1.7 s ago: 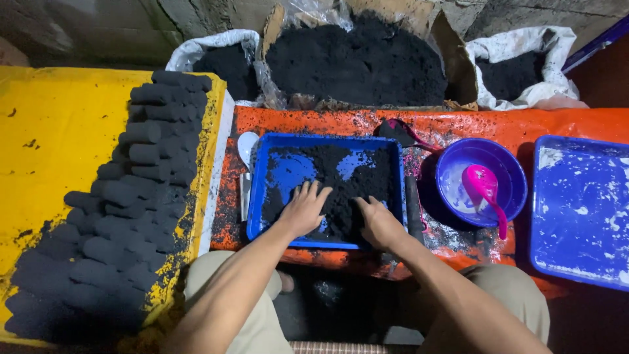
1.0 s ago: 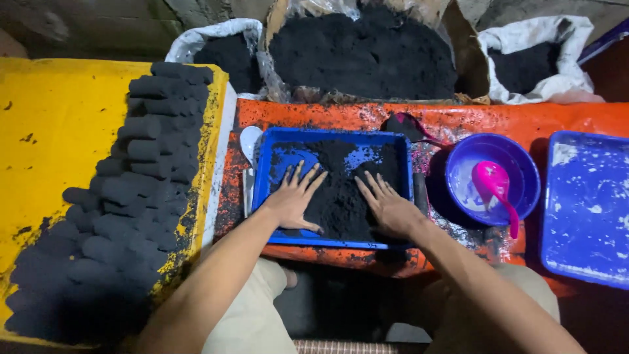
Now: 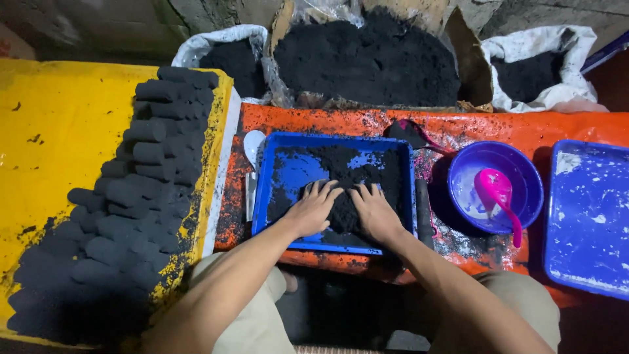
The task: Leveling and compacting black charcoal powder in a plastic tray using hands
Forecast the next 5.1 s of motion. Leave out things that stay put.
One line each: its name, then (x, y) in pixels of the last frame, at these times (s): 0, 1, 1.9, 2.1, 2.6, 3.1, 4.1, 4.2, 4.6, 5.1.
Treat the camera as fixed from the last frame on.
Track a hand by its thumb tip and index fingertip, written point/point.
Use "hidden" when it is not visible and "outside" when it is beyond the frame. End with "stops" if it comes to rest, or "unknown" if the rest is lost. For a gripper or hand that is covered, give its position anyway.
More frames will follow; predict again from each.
left hand: (328, 223)/(341, 190) (329, 177)/(328, 165) (320, 162)/(320, 152) (315, 165)/(320, 144) (319, 161)/(320, 152) (327, 158)/(322, 151) (355, 221)/(340, 178) (349, 217)/(342, 187) (343, 183)/(335, 182) (328, 167)/(329, 161)
right hand: (357, 221)/(353, 192) (368, 180)/(366, 160) (371, 174)/(374, 168) (367, 178)/(371, 166) (360, 172)/(365, 175) (357, 169)/(370, 183) (364, 181)/(367, 165) (366, 176)/(367, 158) (371, 173)/(373, 166) (373, 179)/(373, 164)

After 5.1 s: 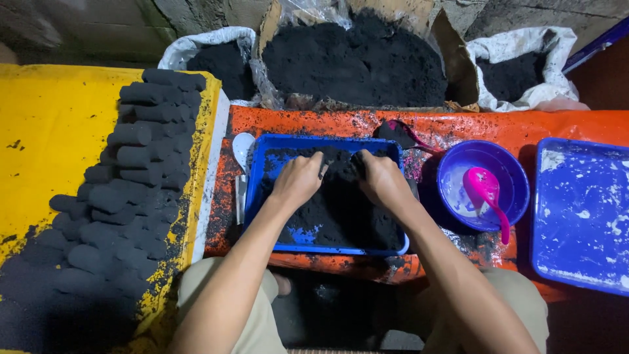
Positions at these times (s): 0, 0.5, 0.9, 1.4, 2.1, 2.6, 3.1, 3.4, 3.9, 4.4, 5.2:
black charcoal powder: (338, 199) (337, 198) (337, 197) (335, 197) (325, 197) (317, 196) (358, 205) (359, 205) (342, 197) stops
left hand: (318, 170)/(319, 164) (318, 166)/(320, 147) (318, 165)/(316, 167) (310, 177)/(316, 160) (308, 172)/(301, 158) (314, 225)/(305, 173) (360, 251)/(355, 188) (352, 226)/(353, 204) (331, 181)/(329, 163) (315, 167)/(316, 147) (317, 160)/(315, 153)
right hand: (364, 181)/(363, 165) (358, 182)/(355, 151) (362, 170)/(365, 168) (357, 191)/(353, 171) (337, 193)/(337, 179) (326, 221)/(321, 190) (361, 169)/(368, 168) (362, 177)/(368, 167) (360, 168)/(365, 163) (374, 157)/(379, 156) (372, 160)/(376, 161)

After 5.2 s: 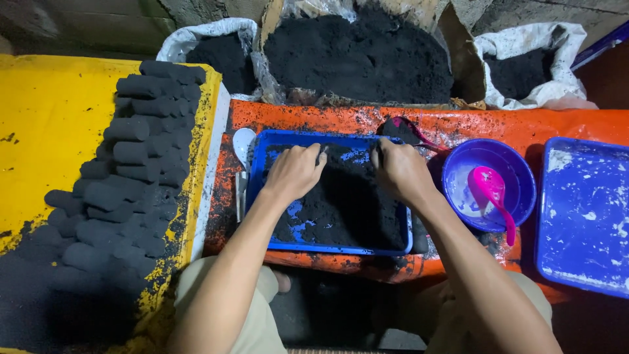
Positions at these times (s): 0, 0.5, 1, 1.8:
left hand: (320, 157)/(318, 150) (313, 166)/(320, 148) (319, 160)/(324, 138) (325, 161)/(325, 138)

